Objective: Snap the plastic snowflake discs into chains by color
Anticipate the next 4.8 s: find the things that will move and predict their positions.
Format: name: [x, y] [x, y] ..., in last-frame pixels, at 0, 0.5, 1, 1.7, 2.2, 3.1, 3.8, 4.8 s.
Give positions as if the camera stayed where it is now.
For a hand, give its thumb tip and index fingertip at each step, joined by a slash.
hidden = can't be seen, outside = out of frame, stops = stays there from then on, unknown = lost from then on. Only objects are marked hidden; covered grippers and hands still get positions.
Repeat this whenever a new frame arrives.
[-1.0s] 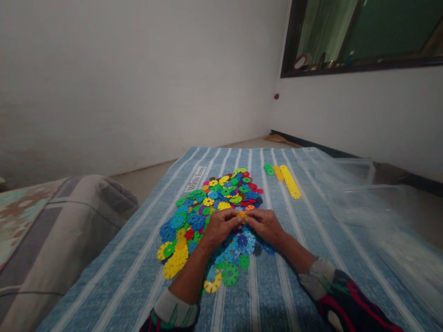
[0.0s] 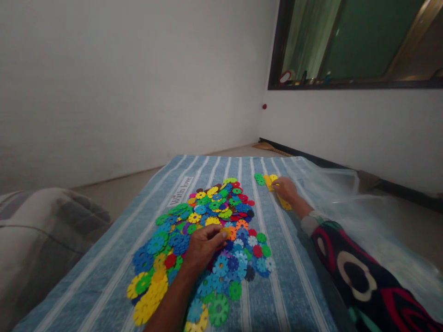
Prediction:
orange-yellow snowflake disc: [226, 232] [225, 232] [226, 233] [227, 233] [229, 234] [271, 188] [271, 190] [272, 193]
left hand: [228, 234]/[226, 238] [228, 234]/[227, 239] [229, 234]/[228, 237] [231, 235]/[232, 234] [231, 236]/[233, 234] [222, 230]/[223, 235] [222, 230]/[223, 238] [217, 226]/[217, 231]
right hand: [274, 186]/[272, 186] [276, 186]/[275, 188] [250, 205]/[249, 208] [232, 231]/[227, 237] [232, 232]/[230, 238] [275, 186]/[275, 188] [274, 188]/[273, 189] [251, 196]/[254, 199]

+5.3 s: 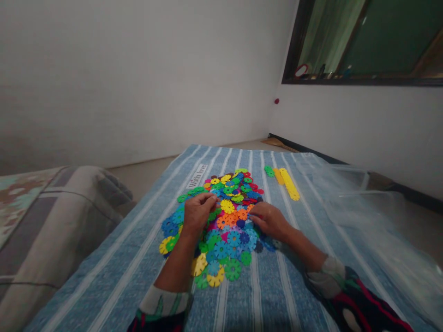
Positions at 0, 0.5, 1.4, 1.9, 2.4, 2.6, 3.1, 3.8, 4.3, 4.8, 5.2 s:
green snowflake disc: hidden hidden hidden hidden hidden hidden hidden [222, 227] [272, 174] [269, 172] [269, 172]
left hand: [217, 197]/[217, 199] [193, 200]/[195, 200] [180, 206]/[181, 206] [182, 206]/[182, 207] [184, 208]/[185, 208] [185, 207]/[186, 208] [184, 206]/[185, 208] [182, 203]/[182, 206] [179, 203]/[180, 206] stops
right hand: [250, 217]/[249, 219] [213, 272]/[210, 259] [224, 240]/[225, 237] [235, 222]/[239, 225] [226, 238]/[230, 241] [223, 239]/[226, 239] [220, 244]/[218, 235] [223, 231]/[224, 232] [273, 175]/[271, 175] [272, 172]/[270, 172] [273, 172]/[271, 169]

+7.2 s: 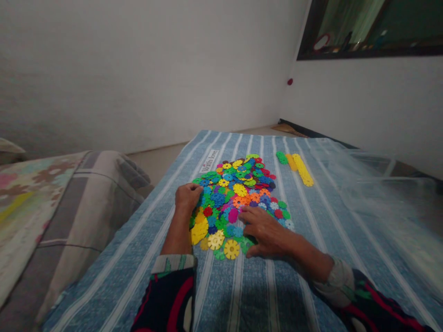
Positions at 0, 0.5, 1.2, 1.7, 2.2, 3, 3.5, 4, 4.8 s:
green snowflake disc: hidden hidden hidden hidden hidden hidden hidden [271, 180] [281, 159]
right hand: [246, 262]/[246, 238] [236, 241]/[236, 231] [233, 246]/[234, 236] [217, 261]/[220, 242] [244, 218]/[249, 222] [249, 227]/[252, 218] [249, 223]/[251, 223] [269, 184]/[268, 184] [283, 161]/[280, 158]

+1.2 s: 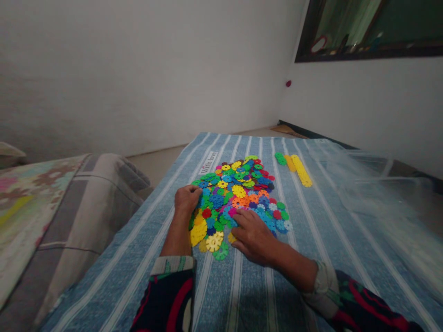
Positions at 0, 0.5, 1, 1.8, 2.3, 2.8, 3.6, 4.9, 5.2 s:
green snowflake disc: hidden hidden hidden hidden hidden [269, 181] [279, 160] stops
right hand: [231, 248]/[232, 238] [216, 263]/[218, 244] [243, 220]/[248, 223] [248, 228]/[251, 219] [248, 225]/[250, 225] [268, 185]/[266, 185] [281, 162]/[279, 159] [260, 186]/[260, 185] [263, 187]/[262, 185]

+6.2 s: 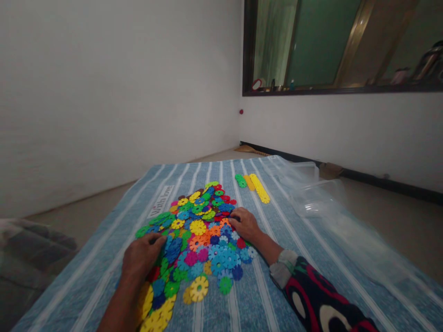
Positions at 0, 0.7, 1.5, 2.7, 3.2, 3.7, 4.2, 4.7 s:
green snowflake disc: hidden hidden hidden [158, 254] [178, 242] [203, 234] [208, 242] [212, 237]
left hand: [163, 236]/[165, 239] [167, 243]/[169, 245] [157, 266]/[154, 267] [167, 249]/[156, 255] [184, 241]/[176, 243] [205, 238]/[199, 238] [208, 238]/[203, 239] [211, 239]/[209, 238]
right hand: [230, 220]/[229, 221] [232, 224]/[230, 224] [233, 226]/[231, 226] [233, 226]/[231, 226] [230, 223]/[228, 224] [210, 240]/[210, 247] [214, 235]/[215, 242] [216, 230]/[216, 236]

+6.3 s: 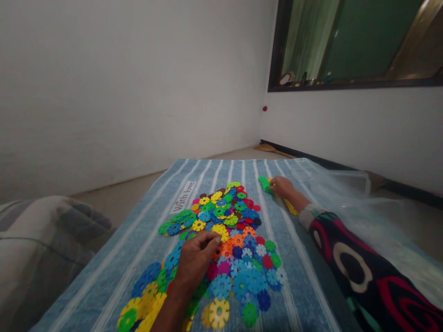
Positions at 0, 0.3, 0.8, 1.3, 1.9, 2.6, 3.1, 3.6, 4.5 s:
green snowflake disc: hidden hidden hidden hidden hidden hidden [189, 264] [198, 259] [235, 251]
left hand: [221, 239]/[222, 241] [222, 240]/[223, 244] [215, 237]/[216, 238] [185, 240]/[184, 246] [177, 277]/[174, 275] [181, 278]/[177, 278] [190, 270]/[186, 265] [198, 262]/[193, 253] [231, 252]/[224, 244]
right hand: [271, 188]/[271, 188] [271, 187]/[271, 187] [264, 196]/[263, 195] [253, 233]/[250, 232] [254, 238]/[251, 238] [255, 239]/[251, 239] [254, 239]/[251, 238] [252, 241]/[248, 241] [234, 263]/[232, 243]

